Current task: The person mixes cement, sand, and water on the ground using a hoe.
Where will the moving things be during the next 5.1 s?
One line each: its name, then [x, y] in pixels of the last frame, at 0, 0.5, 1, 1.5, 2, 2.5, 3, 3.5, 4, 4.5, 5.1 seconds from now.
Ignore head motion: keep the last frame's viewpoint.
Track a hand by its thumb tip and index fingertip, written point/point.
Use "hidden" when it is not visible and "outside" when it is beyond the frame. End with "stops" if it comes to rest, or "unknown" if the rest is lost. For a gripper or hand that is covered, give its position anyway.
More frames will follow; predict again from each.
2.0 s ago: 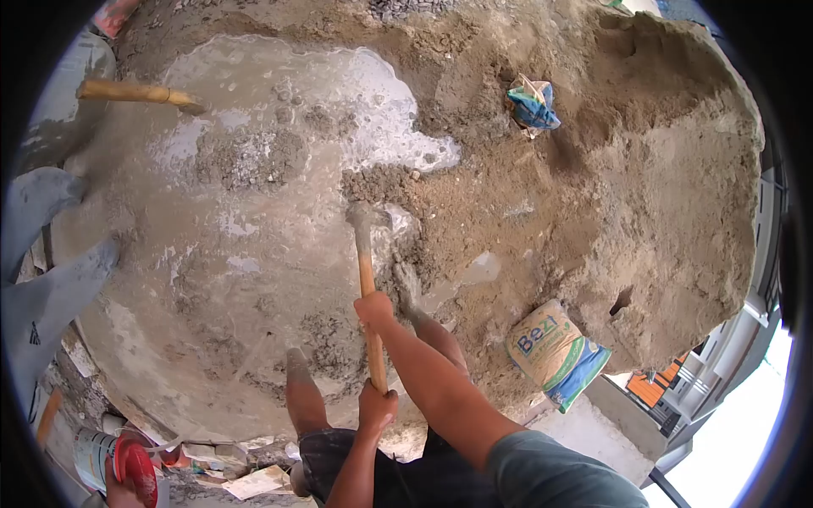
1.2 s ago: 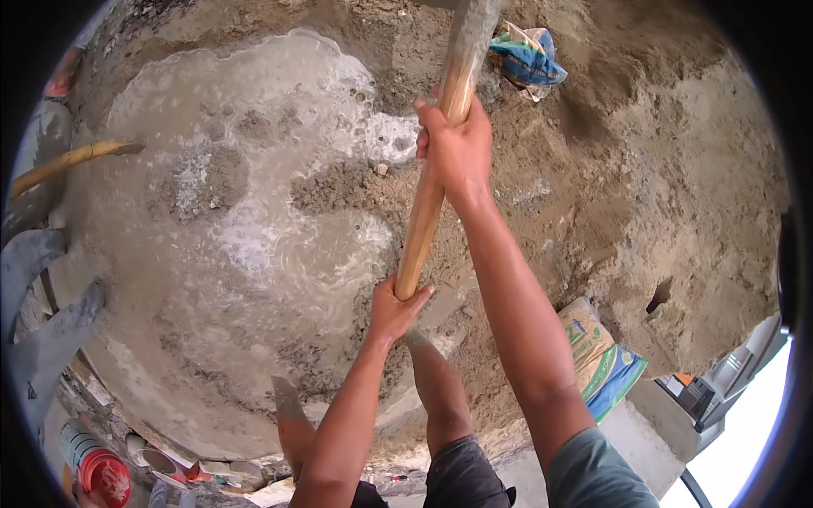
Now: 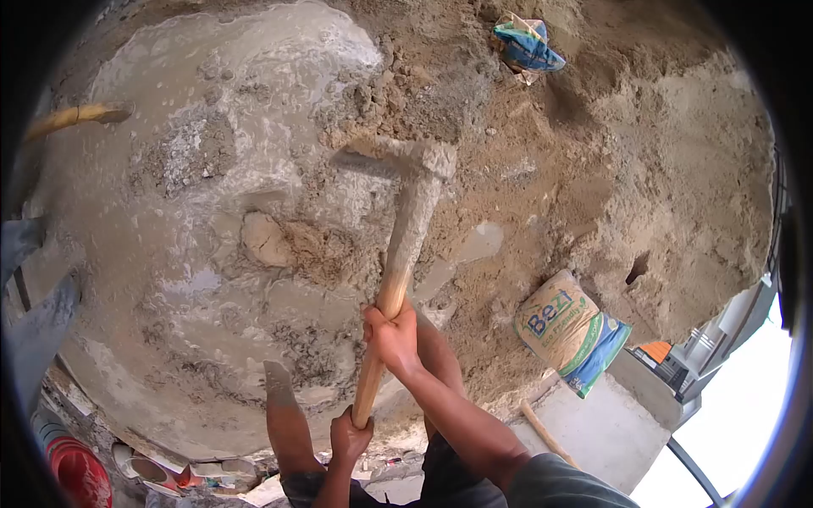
wooden-handled hoe: [396, 279] [471, 170] [350, 277] [448, 238] [461, 143] [395, 247] [297, 321] [296, 322] [295, 323] [278, 348] [420, 80]
left hand: [374, 419]/[364, 411] [497, 266]/[491, 269] [369, 410]/[363, 406] [368, 373]/[361, 366] [409, 177]/[408, 165] [349, 367]/[336, 350] [261, 464]/[253, 460] unknown
right hand: [365, 305]/[377, 301] [451, 138]/[455, 149] [339, 227]/[367, 222] [440, 246]/[438, 236] [485, 120]/[479, 122] [394, 211]/[392, 217] [387, 196]/[407, 197] unknown

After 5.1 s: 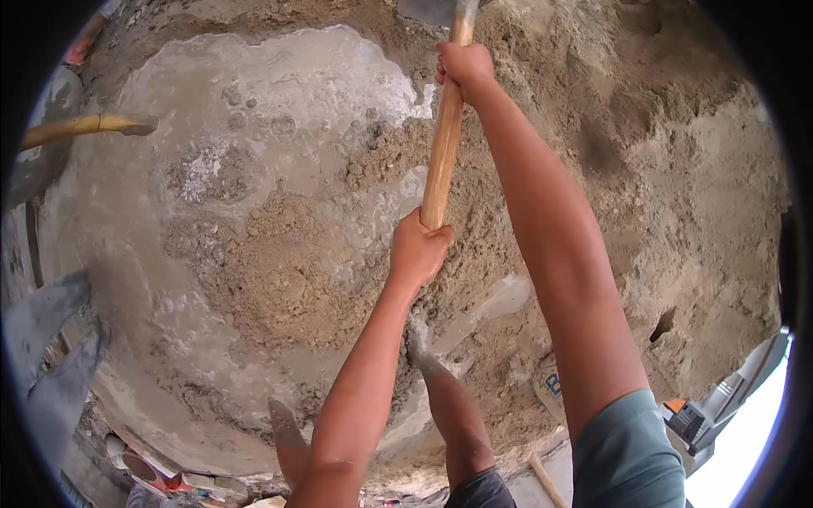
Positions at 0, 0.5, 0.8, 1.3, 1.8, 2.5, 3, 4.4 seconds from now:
wooden-handled hoe: [448, 124] [407, 279] [412, 368] [400, 128] [382, 337] [361, 175] [305, 397] [425, 317]
left hand: [452, 235]/[442, 234] [415, 413]/[408, 413] [400, 487]/[391, 482] [421, 248]/[413, 255] [388, 480]/[378, 476] [381, 260]/[373, 261] [339, 506]/[334, 500] [418, 423]/[409, 419]
right hand: [442, 54]/[442, 64] [399, 235]/[401, 243] [392, 380]/[399, 371] [382, 78]/[385, 84] [364, 306]/[367, 310] [354, 96]/[357, 102] [289, 347]/[292, 355] [416, 269]/[419, 275]

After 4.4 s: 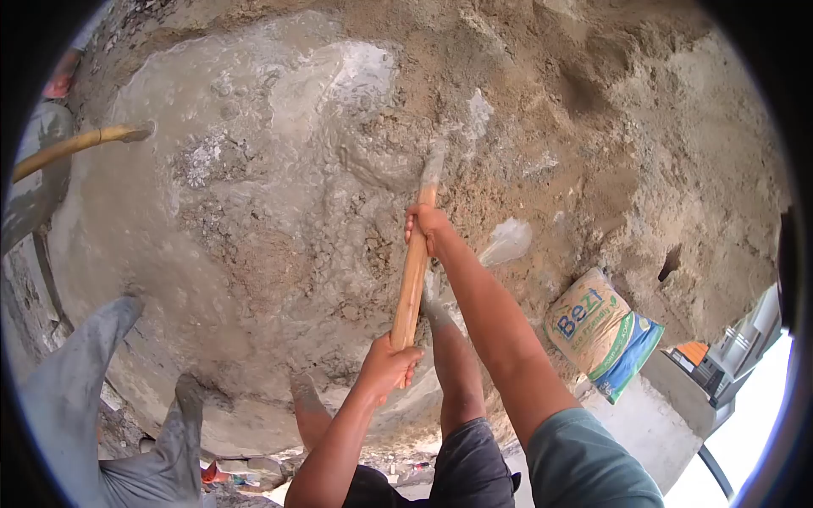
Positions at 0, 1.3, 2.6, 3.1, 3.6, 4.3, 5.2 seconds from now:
wooden-handled hoe: [417, 251] [515, 199] [552, 199] [489, 250] [308, 365] [428, 339] [474, 326]
left hand: [420, 352]/[411, 349] [516, 274]/[509, 273] [515, 281]/[503, 270] [491, 328]/[484, 332] [298, 475]/[297, 467] [347, 456]/[337, 448] [464, 390]/[461, 387]
right hand: [407, 212]/[410, 216] [510, 165]/[507, 169] [551, 171]/[549, 174] [480, 218]/[479, 224] [310, 305]/[318, 304] [411, 342]/[415, 348] [472, 284]/[474, 288]

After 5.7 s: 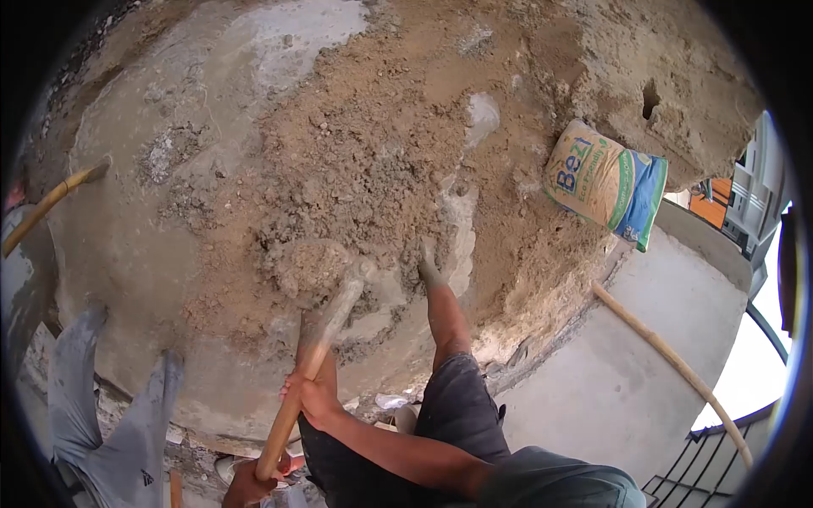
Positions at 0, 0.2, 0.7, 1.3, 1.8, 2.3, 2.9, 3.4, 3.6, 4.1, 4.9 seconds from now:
wooden-handled hoe: [309, 368] [302, 418] [523, 148] [422, 239] [290, 422] [511, 173] [422, 265] [356, 347] [371, 343] [369, 349] [336, 382]
left hand: [281, 482]/[276, 470] [283, 507]/[272, 495] [522, 203]/[514, 202] [413, 327]/[406, 323] outside/[274, 503] [494, 241]/[487, 239] [418, 355]/[414, 356] [365, 426]/[360, 427] [385, 420]/[381, 423] [377, 423]/[373, 424] [320, 438]/[314, 430]
right hand: [292, 371]/[294, 370] [283, 429]/[287, 424] [516, 116]/[516, 119] [421, 205]/[420, 207] [274, 436]/[275, 437] [506, 146]/[507, 150] [413, 235]/[411, 241] [349, 302]/[351, 308] [357, 300]/[359, 303] [356, 302]/[359, 305] [326, 374]/[331, 374]

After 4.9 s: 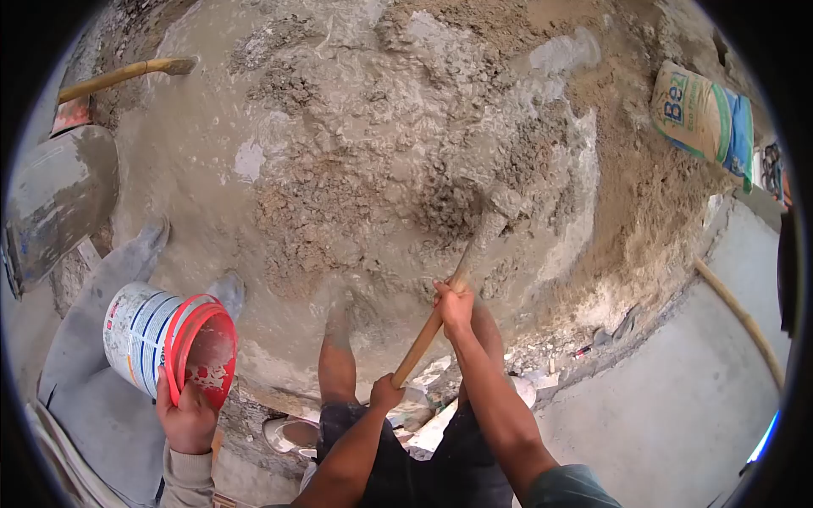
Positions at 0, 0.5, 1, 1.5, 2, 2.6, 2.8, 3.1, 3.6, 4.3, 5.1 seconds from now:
wooden-handled hoe: [445, 305] [511, 197] [386, 252] [409, 336] [334, 181] [322, 302] [362, 271] [375, 198] [390, 325] [447, 207] [346, 399]
left hand: [406, 388]/[399, 377] [455, 319]/[442, 307] [402, 369]/[398, 367] [422, 429]/[410, 423] [324, 293]/[320, 290] [358, 420]/[354, 416] [378, 392]/[373, 381] [382, 307]/[379, 305] [418, 426]/[412, 424] [421, 312]/[417, 308] [298, 433]/[294, 419]
right hand: [438, 281]/[445, 283] [502, 149]/[511, 155] [376, 197]/[383, 203] [391, 342]/[395, 338] [338, 124]/[343, 127] [300, 305]/[305, 303] [319, 275]/[326, 272] [368, 149]/[368, 157] [375, 327]/[381, 326] [451, 160]/[448, 166] [352, 377]/[357, 376]

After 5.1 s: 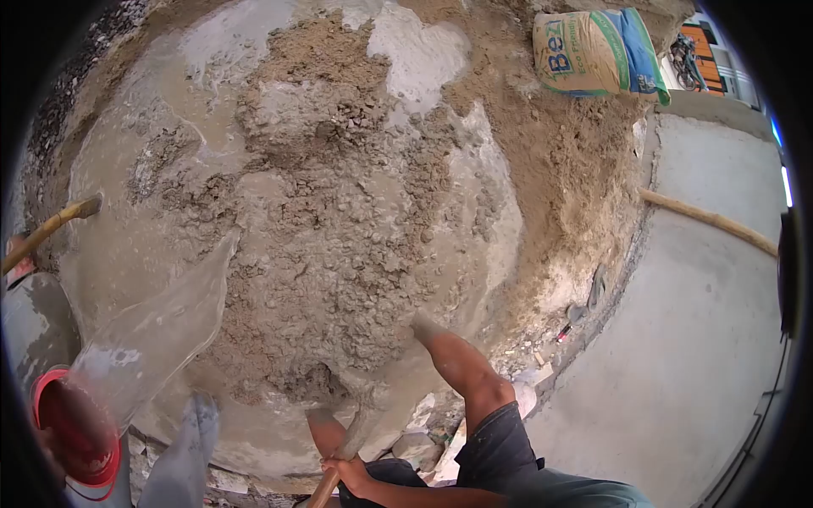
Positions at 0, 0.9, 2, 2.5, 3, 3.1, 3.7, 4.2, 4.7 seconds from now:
wooden-handled hoe: [334, 472] [449, 133] [330, 456] [496, 141] [431, 281] [401, 323] [313, 446] [501, 207] [411, 327]
left hand: outside/[299, 502] [465, 180]/[460, 179] outside [503, 201]/[496, 201] [422, 381]/[418, 379] [384, 426]/[381, 422] [278, 504]/[272, 500] [520, 256]/[517, 260] [419, 401]/[412, 398]
right hand: [325, 455]/[329, 453] [435, 97]/[436, 104] [319, 451]/[322, 450] [485, 97]/[483, 101] [426, 245]/[428, 250] [399, 290]/[399, 294] [303, 444]/[307, 445] [482, 166]/[488, 162] [405, 286]/[408, 293]

